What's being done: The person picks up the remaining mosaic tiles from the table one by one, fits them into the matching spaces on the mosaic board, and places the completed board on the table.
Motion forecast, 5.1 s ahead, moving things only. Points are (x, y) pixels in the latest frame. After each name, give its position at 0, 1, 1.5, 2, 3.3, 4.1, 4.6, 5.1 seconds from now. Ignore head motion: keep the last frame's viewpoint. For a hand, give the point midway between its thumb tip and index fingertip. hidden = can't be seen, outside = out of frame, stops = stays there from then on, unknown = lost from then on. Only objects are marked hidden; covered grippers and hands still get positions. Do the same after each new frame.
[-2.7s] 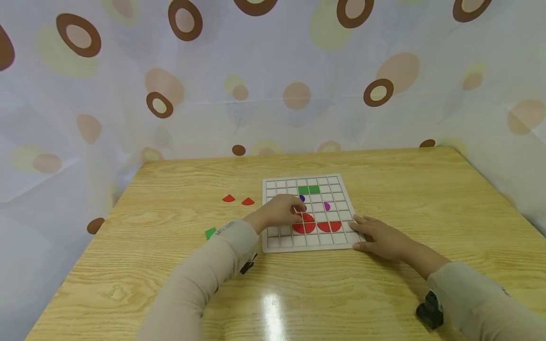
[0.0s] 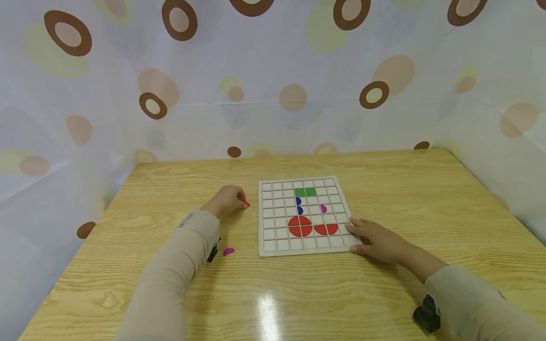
red quarter-circle tile: (246, 204) (245, 203) (254, 201) (271, 204) (311, 211) (326, 215) (330, 218) (331, 219)
left hand: (253, 202) (252, 199) (262, 197) (279, 200) (319, 205) (331, 209) stops

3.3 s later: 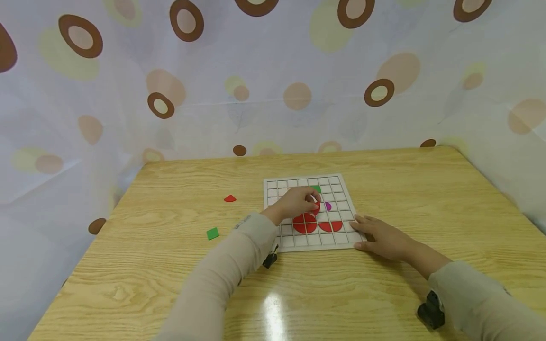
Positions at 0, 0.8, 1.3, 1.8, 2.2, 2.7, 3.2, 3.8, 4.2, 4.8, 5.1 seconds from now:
red quarter-circle tile: (316, 208) (330, 213) (335, 216) stops
left hand: (323, 203) (335, 206) (339, 210) (338, 210) (337, 212) (338, 212) (336, 209) (321, 206) (301, 200) (267, 194) (259, 195)

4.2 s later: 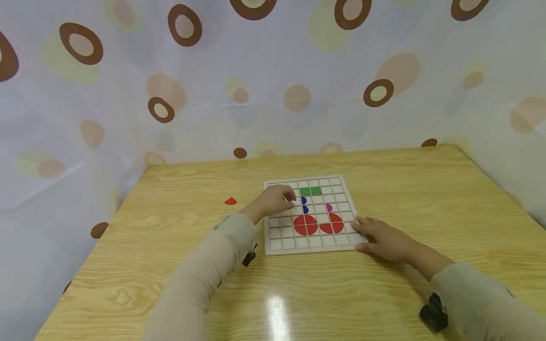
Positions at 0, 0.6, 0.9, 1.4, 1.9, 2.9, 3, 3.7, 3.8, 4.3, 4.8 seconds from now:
red quarter-circle tile: (230, 201) hidden hidden hidden (232, 200) (232, 200) (233, 201) (234, 202) (235, 203) (243, 203) (252, 202)
left hand: (300, 202) (267, 196) (259, 197) (248, 198) (241, 198) (241, 201) (241, 200) (242, 200) (243, 200) (251, 198) (260, 199)

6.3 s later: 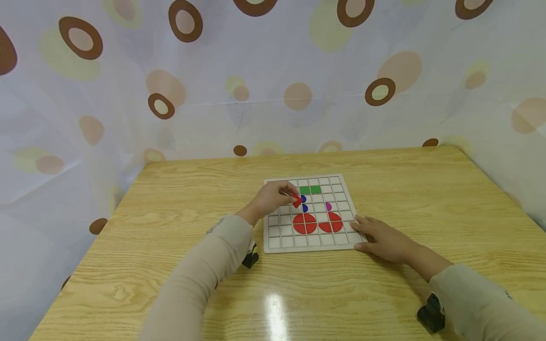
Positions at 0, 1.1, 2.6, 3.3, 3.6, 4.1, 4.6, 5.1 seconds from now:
red quarter-circle tile: (297, 202) (318, 210) (324, 217) stops
left hand: (303, 197) (325, 205) (331, 210) (330, 211) (330, 210) (317, 208) (300, 209) (286, 215)

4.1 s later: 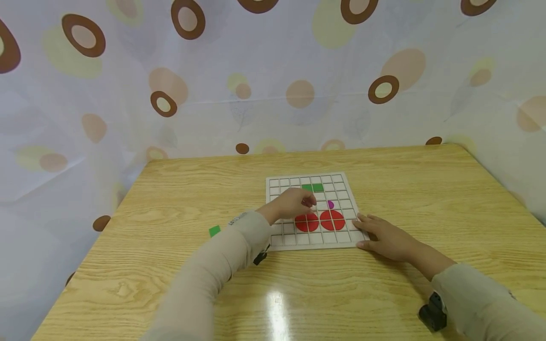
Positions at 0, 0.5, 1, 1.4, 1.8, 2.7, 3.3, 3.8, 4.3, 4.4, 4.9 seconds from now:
magenta semicircle tile: hidden hidden (236, 245) (236, 245) (236, 245) (237, 245) (238, 245) (238, 246) (243, 244) (245, 240) (259, 229)
left hand: (319, 206) (302, 208) (288, 213) (274, 218) (260, 227) (246, 242) (246, 243) (246, 243) (251, 241) (253, 239) (267, 228)

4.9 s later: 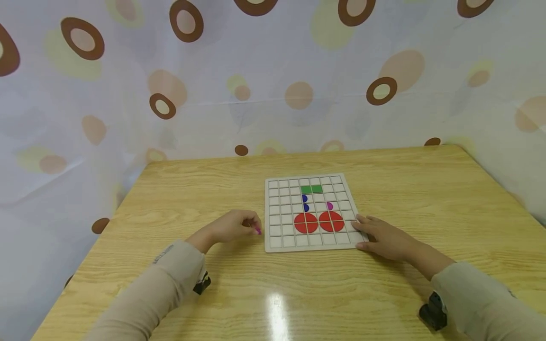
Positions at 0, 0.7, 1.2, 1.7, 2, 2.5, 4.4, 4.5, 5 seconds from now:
magenta semicircle tile: (258, 230) (279, 215) (291, 205) (302, 198) (310, 195) (320, 195) (328, 198) stops
left hand: (265, 229) (285, 212) (297, 202) (307, 195) (315, 192) (325, 191) (334, 193) stops

